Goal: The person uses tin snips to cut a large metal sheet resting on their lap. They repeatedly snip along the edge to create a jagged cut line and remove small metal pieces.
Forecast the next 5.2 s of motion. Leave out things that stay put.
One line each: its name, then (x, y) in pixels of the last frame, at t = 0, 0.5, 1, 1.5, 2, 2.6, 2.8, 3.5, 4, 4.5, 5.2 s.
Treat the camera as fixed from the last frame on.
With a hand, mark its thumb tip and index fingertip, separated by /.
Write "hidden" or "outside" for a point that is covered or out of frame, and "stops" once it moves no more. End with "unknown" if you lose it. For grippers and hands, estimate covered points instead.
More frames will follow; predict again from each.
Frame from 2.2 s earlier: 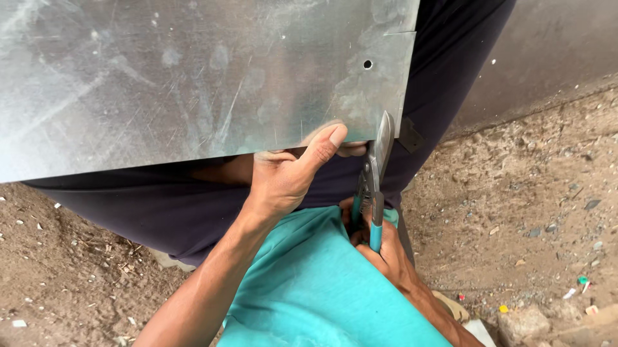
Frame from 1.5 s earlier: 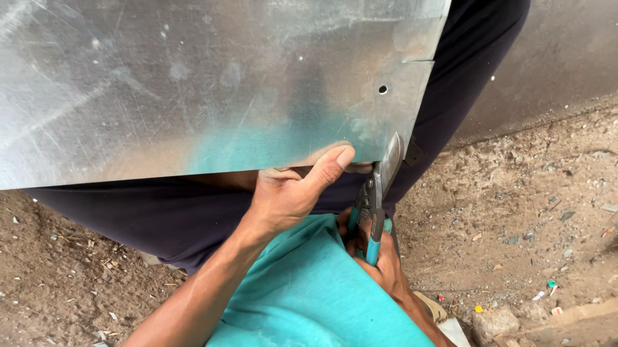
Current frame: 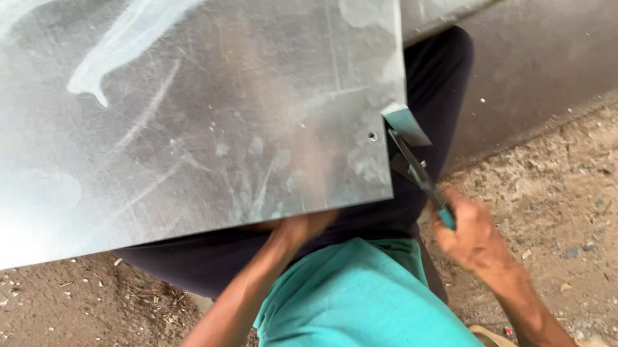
large metal sheet: (198, 120) (188, 104) (192, 99) (256, 87) (238, 111) (178, 172) (176, 178) (181, 169) (172, 163) (184, 129) (154, 132)
tin snips with teal handles: (419, 175) (396, 194) (421, 182) (412, 171) (404, 195) (337, 216) (325, 217) (325, 211) (389, 197) (357, 199) (354, 194)
rectangular metal offcut strip: (408, 125) (377, 128) (346, 131) stops
left hand: (361, 187)/(354, 168) (383, 136)/(348, 105) (336, 148)/(343, 140) (406, 135)/(409, 126) (388, 140)/(389, 129) (227, 244)/(220, 225) (220, 245)/(210, 220) (230, 251)/(229, 235) (232, 230)/(240, 227) (319, 164)/(320, 157) (276, 165)/(283, 153)
right hand: (435, 219)/(434, 211) (400, 243)/(397, 238) (413, 247)/(395, 221) (388, 231)/(375, 210) (392, 255)/(381, 244) (380, 262)/(352, 234) (364, 258)/(341, 236) (368, 238)/(366, 233) (404, 248)/(398, 240) (348, 257)/(340, 236) (374, 254)/(363, 228)

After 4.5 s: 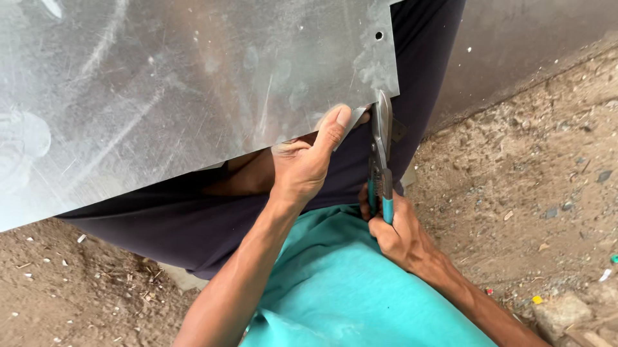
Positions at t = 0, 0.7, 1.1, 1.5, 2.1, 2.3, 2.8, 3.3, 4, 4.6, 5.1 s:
large metal sheet: (188, 87) (155, 86) (156, 99) (159, 102) (178, 86) (175, 84) (166, 86) (172, 81) (164, 35) outside (96, 10)
tin snips with teal handles: (381, 159) (379, 153) (398, 166) (384, 153) (366, 142) (371, 140) (409, 133) (401, 130) (385, 132) (359, 169) (367, 162)
left hand: (341, 120)/(341, 114) (297, 117)/(302, 107) (293, 129)/(308, 122) (296, 127)/(306, 117) (347, 101)/(346, 89) (336, 99)/(340, 88) (315, 99)/(330, 92) (323, 93)/(327, 82) (333, 68)/(339, 78) (356, 52)/(354, 51) (365, 74)/(360, 86)
right hand: (376, 221)/(365, 201) (406, 215)/(389, 190) (419, 235)/(403, 205) (417, 208)/(405, 198) (338, 225)/(329, 201) (351, 207)/(347, 197) (442, 196)/(430, 180) (422, 205)/(415, 193) (409, 192)/(415, 186) (362, 223)/(363, 221) (378, 218)/(377, 217)

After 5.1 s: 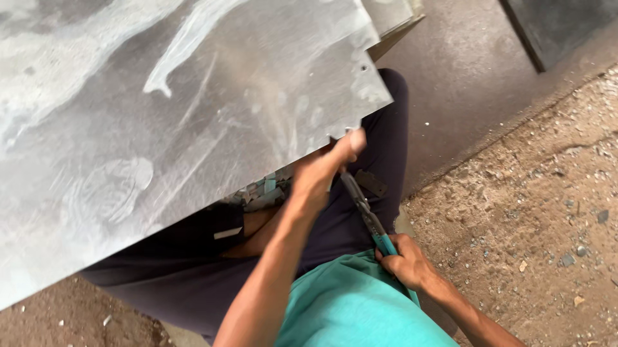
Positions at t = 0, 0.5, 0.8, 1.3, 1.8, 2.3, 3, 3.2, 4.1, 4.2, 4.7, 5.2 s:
large metal sheet: (169, 120) (209, 79) (181, 107) (169, 147) (170, 136) (168, 145) (223, 177) (226, 180) (186, 184) (186, 185) (208, 190) (187, 204)
tin snips with teal handles: (367, 212) (357, 209) (367, 214) (374, 194) (339, 224) (387, 173) (379, 202) (379, 193) (348, 175) (350, 173) (402, 193) (377, 165)
left hand: (357, 141)/(353, 150) (361, 116)/(358, 115) (361, 164)/(349, 127) (124, 215)/(136, 218) (150, 208)/(155, 207) (150, 211)/(158, 212) (273, 203)/(293, 189) (274, 200)/(292, 189) (314, 146)/(321, 135) (316, 146)/(321, 135) (343, 126)/(351, 113) outside/(125, 346)
right hand: (386, 261)/(385, 261) (371, 252)/(375, 257) (378, 255)/(382, 253) (376, 240)/(371, 240) (379, 255)/(371, 252) (391, 226)/(384, 227) (417, 249)/(388, 228) (420, 233)/(409, 224) (338, 242)/(330, 228) (343, 239)/(340, 232) (405, 240)/(402, 239) (388, 217)/(379, 217)

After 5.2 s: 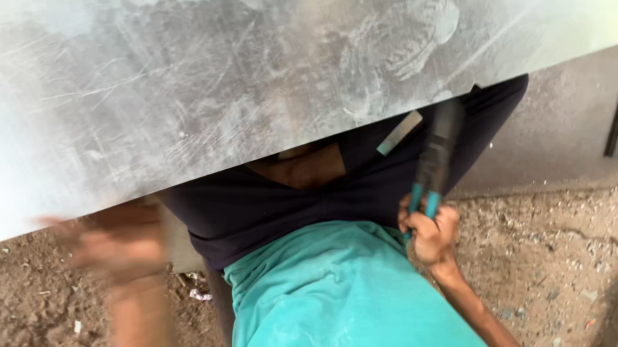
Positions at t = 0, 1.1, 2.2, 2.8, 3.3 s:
large metal sheet: (251, 87) (219, 119) (228, 115) (217, 46) outside
tin snips with teal handles: (434, 164) (377, 183) (382, 166) (370, 163) (373, 230)
left hand: (134, 218)/(115, 193) (266, 143)/(276, 136) (356, 149)/(364, 120) (326, 95)/(327, 109) (330, 145)/(332, 140)
right hand: (416, 216)/(406, 211) (410, 236)/(377, 213) (364, 239)/(355, 220) (407, 219)/(408, 209) (511, 232)/(512, 227)

